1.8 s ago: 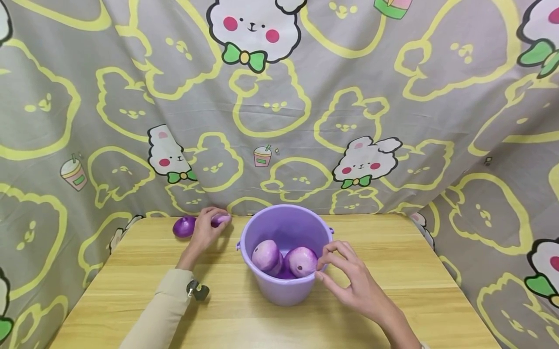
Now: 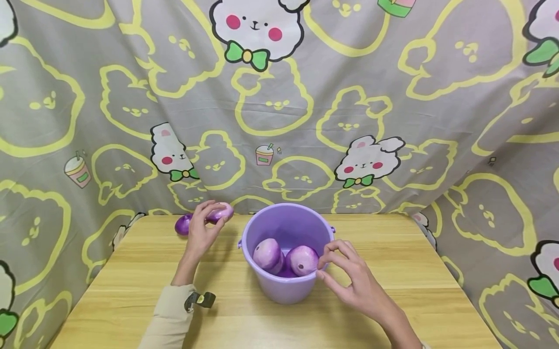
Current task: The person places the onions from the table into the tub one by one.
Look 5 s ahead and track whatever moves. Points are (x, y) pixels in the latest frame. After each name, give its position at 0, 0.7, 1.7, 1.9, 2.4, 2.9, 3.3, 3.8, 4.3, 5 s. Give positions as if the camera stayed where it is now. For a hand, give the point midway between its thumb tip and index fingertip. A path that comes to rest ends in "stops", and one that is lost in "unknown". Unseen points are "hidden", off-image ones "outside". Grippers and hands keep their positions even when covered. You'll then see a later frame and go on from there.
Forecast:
purple onion with pale base: (218, 214) (218, 213) (218, 207) (218, 206) (224, 205) (229, 205) (237, 206) (253, 212) (263, 216) (271, 220)
left hand: (223, 214) (223, 215) (222, 212) (222, 212) (227, 213) (233, 214) (241, 215) (257, 222) (268, 224) (278, 228)

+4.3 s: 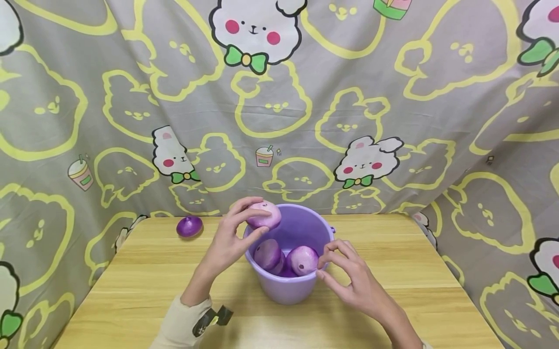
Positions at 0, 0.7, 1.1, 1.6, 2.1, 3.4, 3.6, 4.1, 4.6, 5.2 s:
purple onion with pale base: (263, 216) (271, 220) (274, 222) (279, 227) (290, 238) stops
left hand: (268, 224) (278, 228) (282, 229) (285, 231) (282, 230) (254, 216) (249, 212) (239, 209) (232, 209) (226, 211)

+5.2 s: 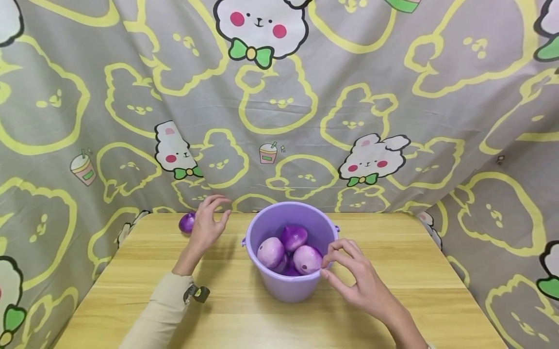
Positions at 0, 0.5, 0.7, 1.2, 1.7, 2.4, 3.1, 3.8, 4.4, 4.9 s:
left hand: (229, 208) (219, 211) (216, 212) (207, 215) (200, 218) (201, 219) (197, 220) stops

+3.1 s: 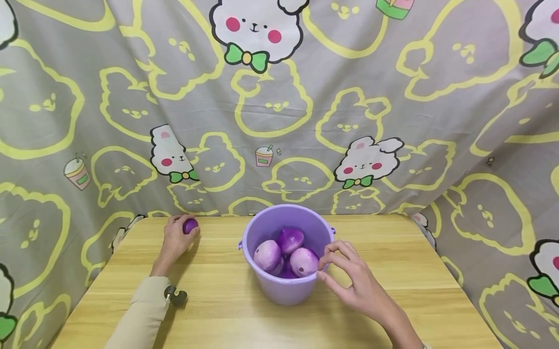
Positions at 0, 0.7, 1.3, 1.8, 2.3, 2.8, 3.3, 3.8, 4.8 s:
dark purple onion: (187, 227) (186, 228) (184, 228) (183, 228) (182, 229) (183, 229) (186, 227) (191, 227) (214, 236)
left hand: (193, 223) (191, 225) (190, 225) (189, 224) (189, 225) (192, 224) (196, 223) (201, 224) (226, 237)

